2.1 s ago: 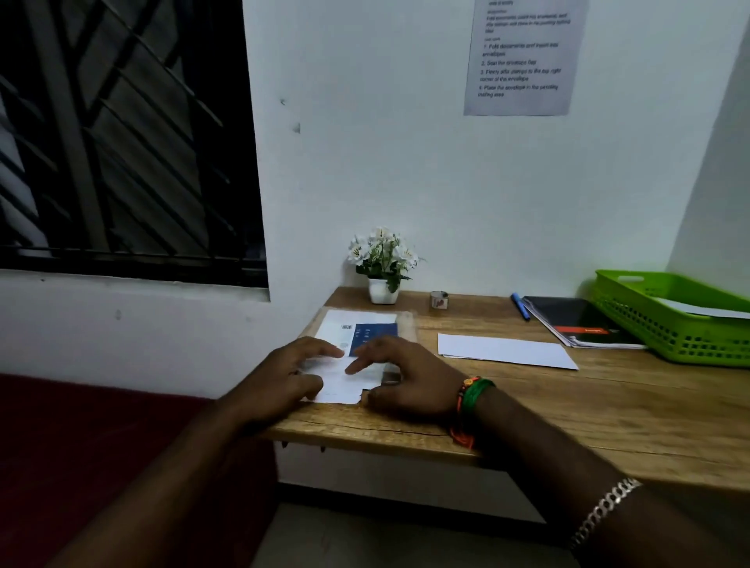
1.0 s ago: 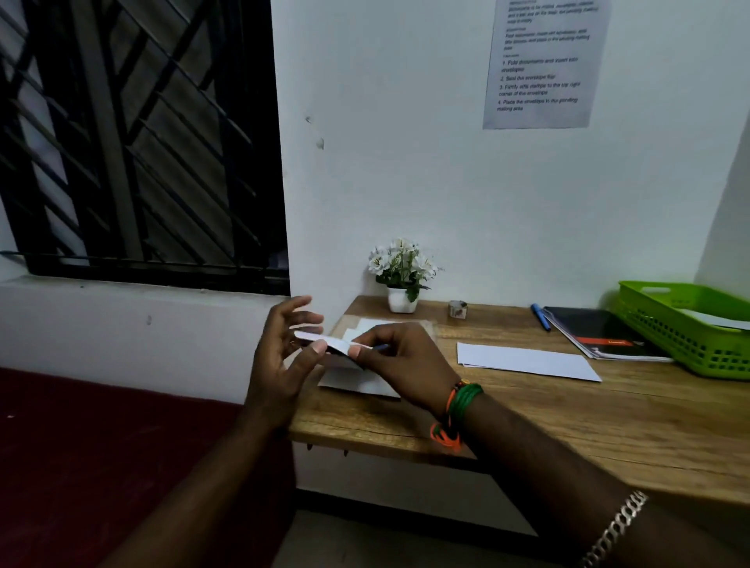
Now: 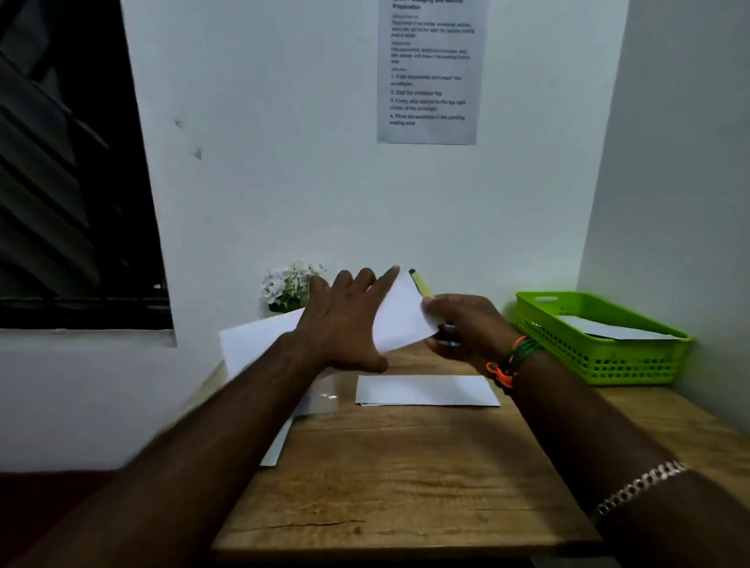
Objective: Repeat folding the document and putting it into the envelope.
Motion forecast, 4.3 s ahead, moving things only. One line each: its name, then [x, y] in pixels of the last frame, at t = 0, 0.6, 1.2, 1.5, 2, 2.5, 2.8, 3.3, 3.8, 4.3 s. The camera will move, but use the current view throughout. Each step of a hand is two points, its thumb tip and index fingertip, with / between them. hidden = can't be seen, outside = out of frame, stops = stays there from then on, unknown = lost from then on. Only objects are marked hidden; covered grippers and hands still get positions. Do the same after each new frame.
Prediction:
white envelope: [328, 331] [330, 304] [357, 352] [355, 354] [359, 360] [361, 358] [365, 360] [360, 357] [328, 354] [321, 342]
folded white document: [425, 390] [425, 390] [425, 390] [425, 390] [425, 390] [425, 390] [425, 390] [425, 390] [432, 392] [469, 315]
left hand: [385, 366]/[391, 266] [379, 342]/[404, 279] [383, 383]/[403, 301] [390, 383]/[405, 301] [415, 395]/[403, 306] [405, 391]/[398, 318] [412, 393]/[402, 322] [408, 389]/[401, 325] [383, 389]/[373, 322] [376, 368]/[358, 305]
right hand: [421, 308]/[423, 309] [431, 325]/[429, 324] [435, 336]/[430, 338] [431, 342]/[424, 340] [427, 341]/[423, 336] [424, 348]/[420, 345] [425, 348]/[421, 344] [422, 360]/[417, 353] [457, 392]/[456, 380] [501, 319]/[501, 316]

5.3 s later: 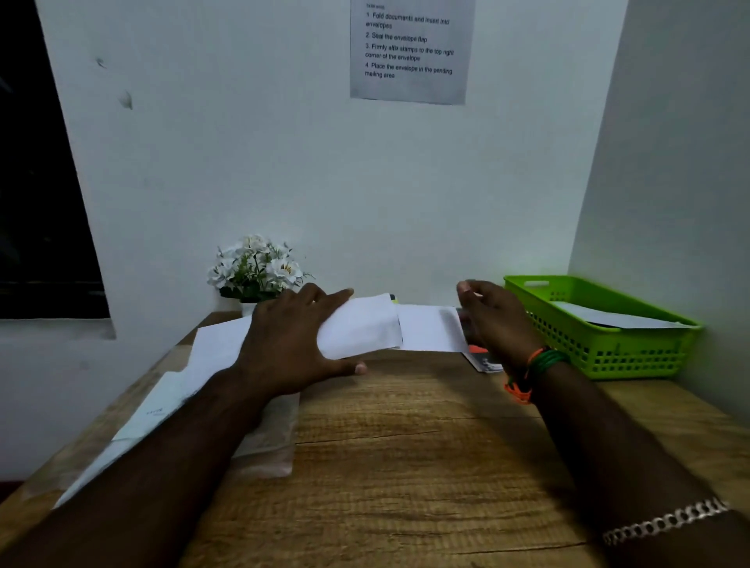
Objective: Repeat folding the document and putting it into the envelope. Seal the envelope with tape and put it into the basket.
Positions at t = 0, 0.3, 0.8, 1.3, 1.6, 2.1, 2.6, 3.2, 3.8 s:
white envelope: [293, 340] [296, 342] [303, 344] [311, 346] [312, 346] [325, 349] [359, 295] [361, 390] [362, 394]
left hand: [368, 366]/[350, 287] [372, 365]/[351, 287] [381, 364]/[358, 279] [391, 362]/[371, 277] [399, 358]/[378, 283] [429, 339]/[426, 290] [284, 176]/[285, 164] [261, 404]/[257, 389] [315, 344]/[356, 314]
right hand: [456, 278]/[450, 288] [443, 280]/[426, 302] [415, 291]/[390, 316] [406, 318]/[424, 304] [415, 309]/[407, 306] [423, 295]/[425, 291] [388, 338]/[382, 324] [414, 374]/[422, 365] [413, 345]/[418, 348]

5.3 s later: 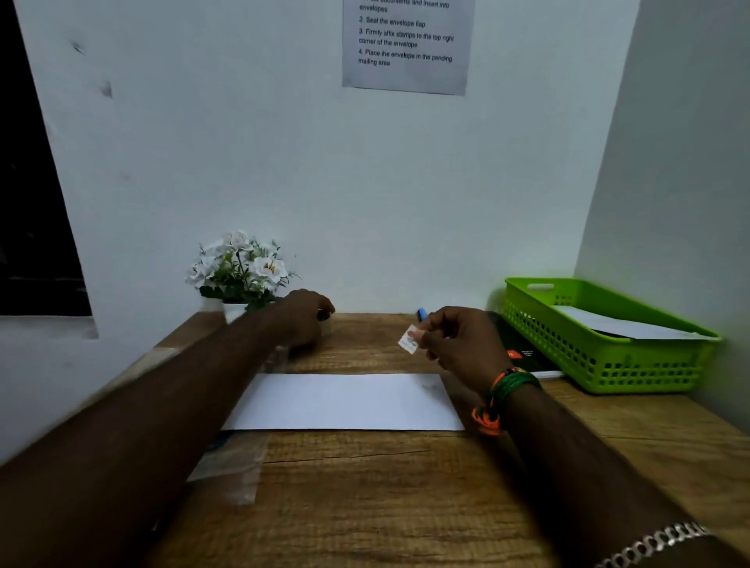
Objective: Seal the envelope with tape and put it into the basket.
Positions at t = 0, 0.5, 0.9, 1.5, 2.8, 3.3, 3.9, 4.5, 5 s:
small stamp sticker: [411, 340] [433, 365] [438, 377] [436, 380] [436, 386] stops
left hand: [314, 332]/[332, 310] [409, 391]/[406, 355] [425, 405]/[414, 376] [421, 404]/[413, 373] [423, 404]/[412, 376] [422, 407]/[411, 379] [423, 406]/[436, 381] [425, 406]/[431, 379] [425, 406]/[429, 377]
right hand: [414, 334]/[420, 335] [439, 359]/[440, 360] [442, 371]/[441, 372] [437, 377]/[438, 375] [434, 379]/[438, 376] [437, 379]/[439, 375] [438, 377]/[441, 368] [457, 367]/[455, 369] [445, 379]/[457, 377]

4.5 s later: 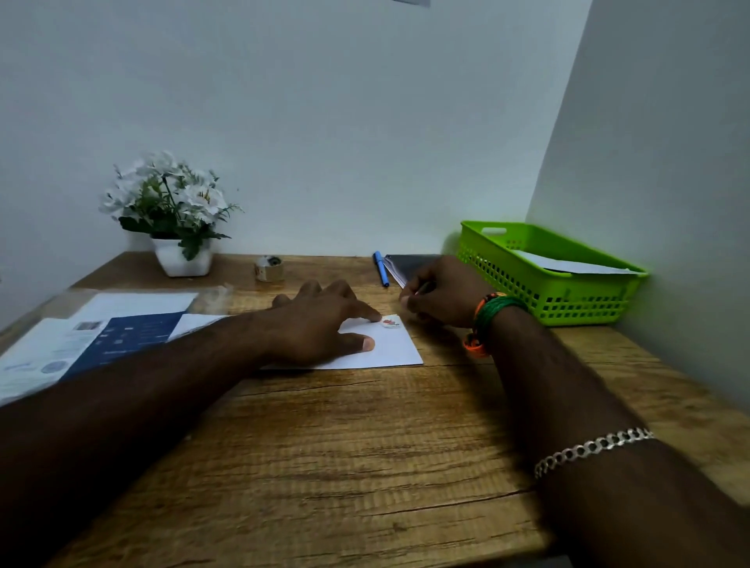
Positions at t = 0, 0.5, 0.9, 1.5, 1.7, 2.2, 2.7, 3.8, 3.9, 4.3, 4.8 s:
white envelope: [293, 343] [293, 343] [293, 343] [293, 343] [293, 343] [293, 343] [293, 343] [289, 343] [291, 341] [282, 322] [531, 279]
small stamp sticker: [390, 322] [389, 323] [388, 321] [388, 324] [387, 322] [388, 322] [388, 322] [387, 325] [387, 325] [386, 309] [665, 277]
left hand: [376, 340]/[384, 315] [376, 340]/[381, 314] [375, 342]/[380, 313] [374, 341]/[381, 313] [373, 341]/[379, 313] [374, 342]/[379, 314] [374, 342]/[378, 313] [241, 330]/[204, 304] [227, 328]/[199, 299] [183, 280]/[161, 260] [397, 236]/[392, 235]
right hand: [409, 305]/[408, 305] [398, 316]/[409, 314] [392, 312]/[406, 314] [378, 325]/[393, 323] [389, 331]/[401, 324] [410, 320]/[386, 321] [406, 325]/[385, 327] [400, 343]/[405, 324] [385, 351]/[403, 321] [378, 345]/[396, 349] [663, 318]/[656, 311]

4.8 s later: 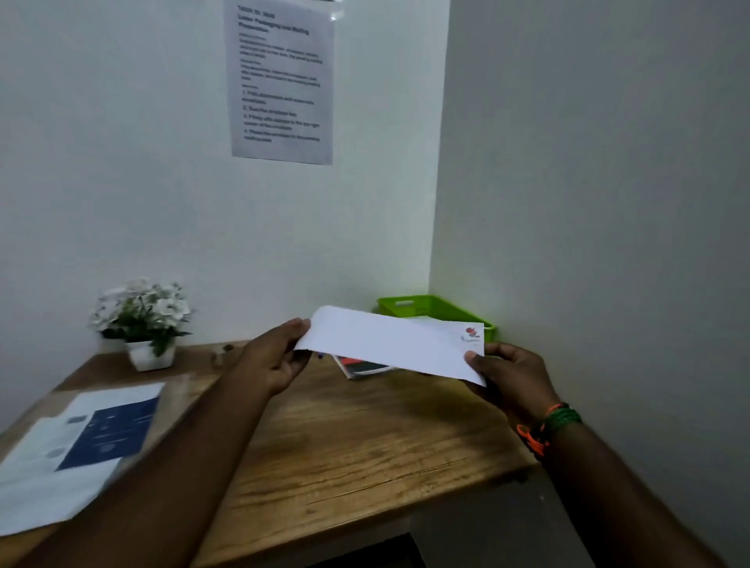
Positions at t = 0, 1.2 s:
white envelope: [395, 344] [437, 324]
left hand: [309, 326]/[307, 325] [428, 352]/[425, 326]
right hand: [467, 359]/[468, 355] [457, 325]/[470, 343]

